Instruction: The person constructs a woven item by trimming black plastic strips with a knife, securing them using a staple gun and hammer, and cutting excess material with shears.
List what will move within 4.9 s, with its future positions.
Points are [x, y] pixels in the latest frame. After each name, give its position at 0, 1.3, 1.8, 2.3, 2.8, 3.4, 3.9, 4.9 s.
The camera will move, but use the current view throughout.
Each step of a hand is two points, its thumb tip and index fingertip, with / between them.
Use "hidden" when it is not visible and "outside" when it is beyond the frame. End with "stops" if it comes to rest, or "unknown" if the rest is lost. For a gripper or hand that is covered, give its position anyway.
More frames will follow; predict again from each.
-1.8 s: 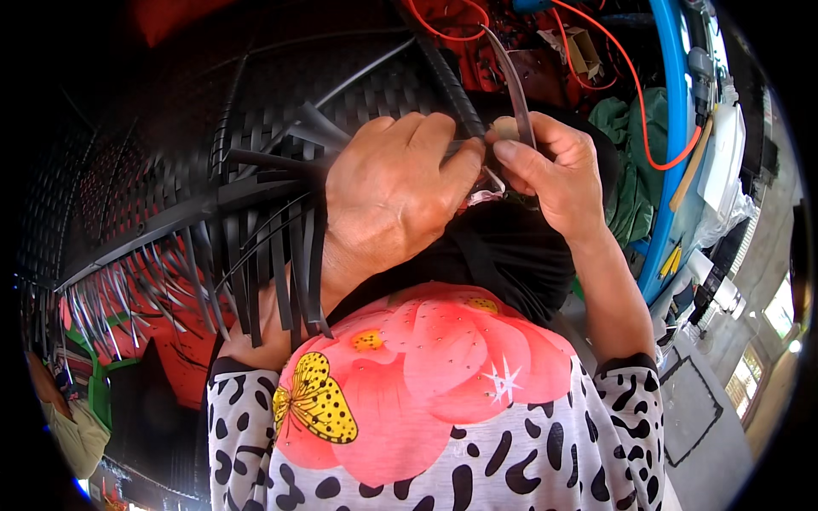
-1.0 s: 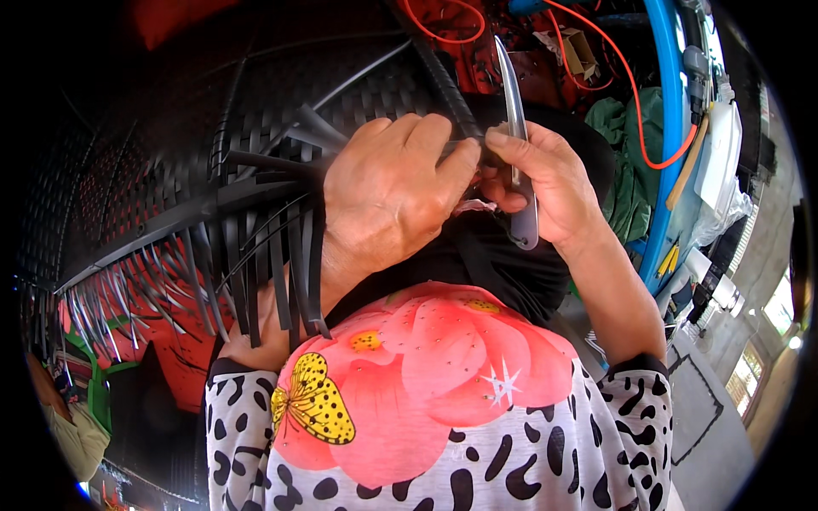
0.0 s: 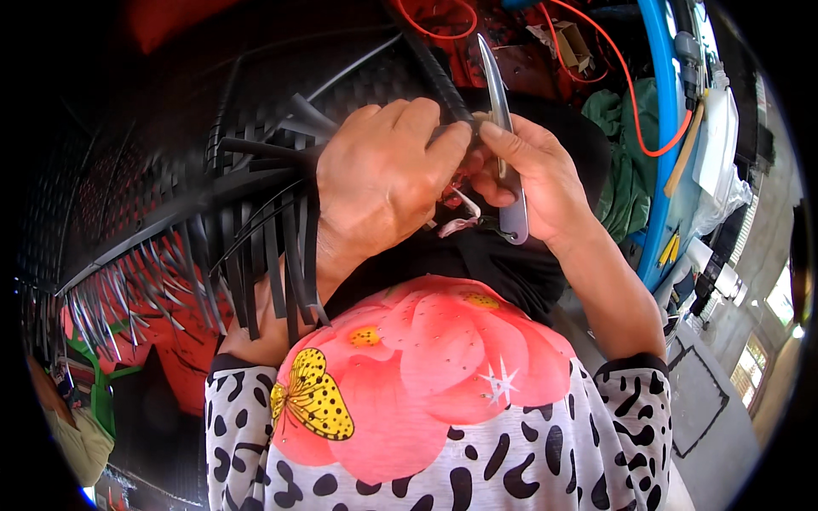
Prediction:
black woven rattan panel: [300, 118] [282, 118] [266, 118] [260, 112] [264, 100] [256, 91] [231, 119] [201, 106]
steel knife with ribbon tag: [505, 138] [462, 85] [463, 115] [447, 109] [439, 108] [429, 107] [407, 112] [390, 95]
left hand: [430, 151]/[457, 126] [428, 136]/[431, 113] [432, 135]/[408, 110] [417, 126]/[402, 100] [423, 105]/[390, 87] [383, 92]/[377, 77] [351, 126]/[357, 88] [336, 103]/[326, 78]
right hand: [491, 112]/[474, 131] [461, 86]/[455, 96] [453, 96]/[440, 90] [446, 84]/[426, 75] [440, 77]/[425, 78] [430, 72]/[419, 81] [399, 79]/[392, 97] [389, 65]/[373, 81]

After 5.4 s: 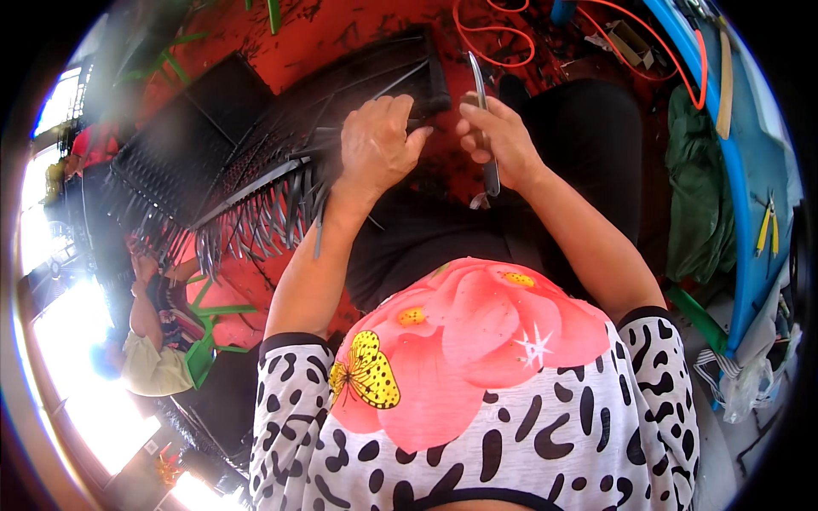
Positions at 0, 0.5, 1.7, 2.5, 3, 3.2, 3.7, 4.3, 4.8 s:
black woven rattan panel: [307, 128] [309, 125] [317, 48] [337, 39] [330, 44] [342, 44] [327, 47] [324, 55] [320, 65]
steel knife with ribbon tag: [484, 121] [450, 80] outside outside outside [473, 0] outside outside [484, 122]
left hand: [424, 126]/[408, 100] [431, 123]/[408, 103] outside unknown
right hand: [464, 99]/[462, 104] [436, 80]/[444, 68] outside/[462, 1] outside outside [432, 2]/[455, 1] outside outside [470, 90]/[437, 73]

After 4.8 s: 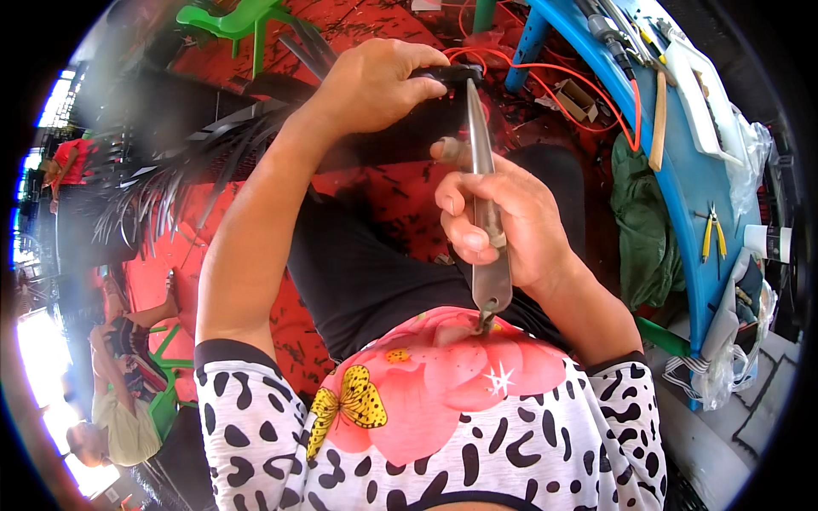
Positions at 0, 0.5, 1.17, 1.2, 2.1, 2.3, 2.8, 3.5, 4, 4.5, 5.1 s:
black woven rattan panel: [332, 125] [331, 132] [335, 135] [334, 135] [357, 115] [357, 114] [355, 124] [286, 165] [329, 177] [325, 172] [322, 177]
steel knife with ribbon tag: [484, 192] [473, 203] [463, 197] [464, 196] [462, 125] [459, 147] [488, 103] [451, 109] [477, 174] [465, 137] [465, 113]
left hand: [430, 83]/[438, 62] [434, 91]/[443, 72] [436, 95]/[445, 74] [437, 95]/[444, 73] [453, 51]/[420, 67] [455, 53]/[417, 68] [457, 65]/[425, 81] [419, 97]/[401, 108] [443, 149]/[427, 149] stops
right hand: [476, 166]/[447, 148] [460, 171]/[443, 150] [445, 171]/[430, 151] [447, 172]/[430, 151] [457, 137]/[470, 97] [467, 155]/[468, 129] [477, 57]/[455, 67] [434, 87]/[418, 86] [483, 134]/[461, 146] [450, 134]/[449, 132] [450, 133]/[451, 126]

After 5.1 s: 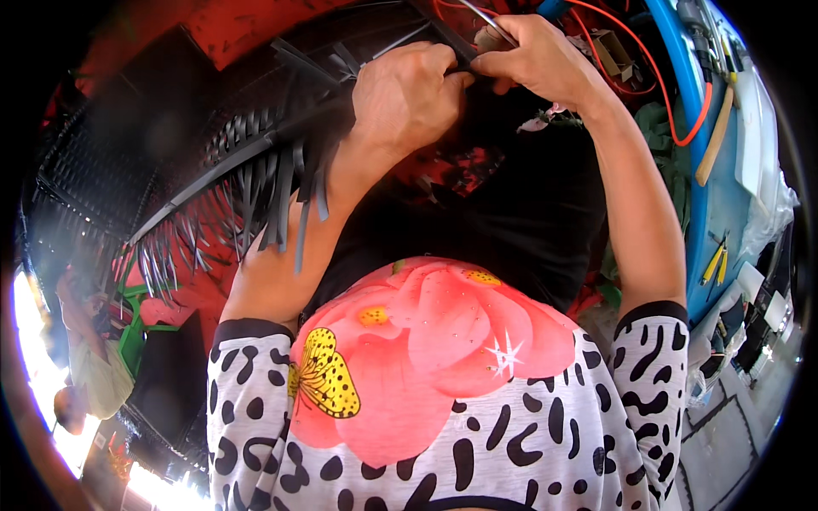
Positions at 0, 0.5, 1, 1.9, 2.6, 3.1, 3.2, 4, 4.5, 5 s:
black woven rattan panel: [288, 89] [286, 97] [293, 92] [278, 102] [281, 88] [296, 91] [287, 84] [261, 129] [171, 135] [166, 107]
steel knife with ribbon tag: [504, 34] [471, 33] [526, 71] [500, 63] [539, 102] [712, 166] [728, 186] [728, 220] stops
left hand: [462, 74]/[448, 69] [463, 74]/[454, 65] [441, 74]/[441, 58] [430, 70]/[441, 48] [454, 60]/[430, 57] [436, 68]/[420, 68] [444, 70]/[428, 61] [406, 122]/[399, 95] [341, 107]/[341, 68] [344, 79]/[343, 43]
right hand: [478, 55]/[479, 46] [460, 68]/[471, 74] [492, 65]/[483, 49] [459, 65]/[460, 45] [506, 69]/[499, 64] [713, 138]/[709, 130] [728, 160]/[730, 155] [458, 118]/[436, 65] [410, 111]/[386, 67] [433, 49]/[386, 39]

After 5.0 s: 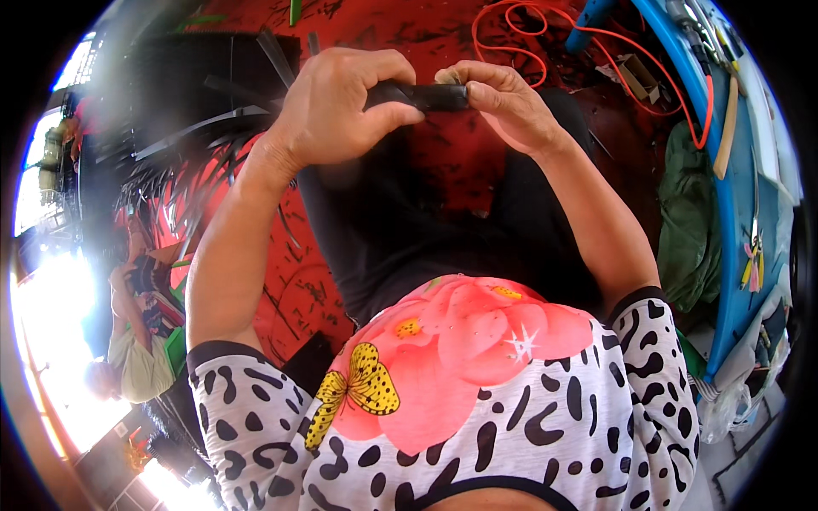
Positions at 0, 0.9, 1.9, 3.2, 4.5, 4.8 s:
black woven rattan panel: [262, 118] [260, 118] [269, 112] [282, 55] [299, 76] [296, 86]
gray pneumatic staple gun: [690, 26] [690, 26] [690, 26] [684, 4] [698, 115] [684, 113]
left hand: [403, 109]/[400, 81] [409, 104]/[407, 77] [427, 99]/[414, 84] [429, 51]/[407, 51] [462, 56]/[447, 61] [458, 58]/[445, 65]
right hand: [468, 84]/[433, 78] [462, 85]/[450, 85] [448, 93]/[442, 94] outside/[692, 6] [695, 164]/[681, 120] [689, 146]/[664, 115]

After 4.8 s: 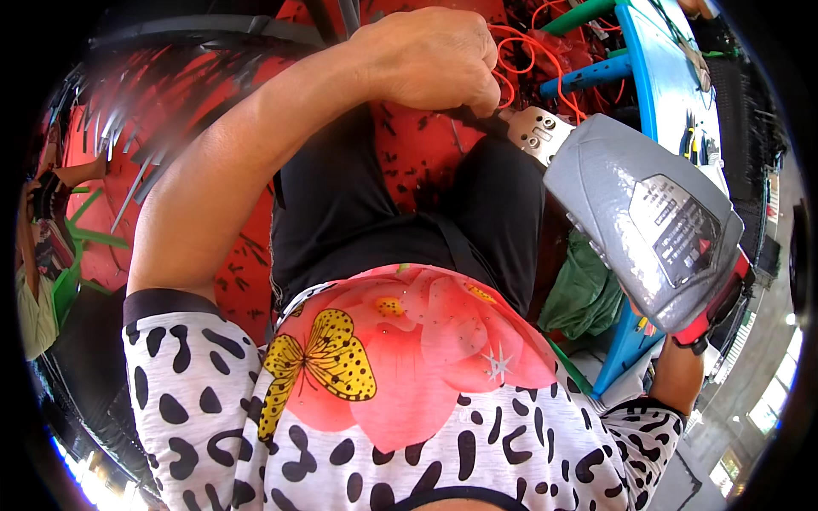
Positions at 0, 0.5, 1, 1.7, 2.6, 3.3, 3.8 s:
black woven rattan panel: [262, 45] [261, 51] [275, 45] [275, 15] [287, 11] [282, 9] [286, 1]
gray pneumatic staple gun: [643, 217] [642, 216] [663, 205] [685, 196] [665, 79] [700, 128] [700, 128]
left hand: [482, 100]/[454, 92] [468, 106]/[448, 103] [482, 96]/[494, 65] [491, 81]/[489, 57] [446, 85]/[433, 54] [449, 67]/[438, 48] [459, 73]/[451, 46]
right hand: [642, 258]/[628, 217] [657, 264]/[632, 239] [685, 245]/[655, 241] [646, 265]/[647, 217] [659, 91]/[683, 89] [585, 58]/[567, 39] [516, 81]/[496, 57]

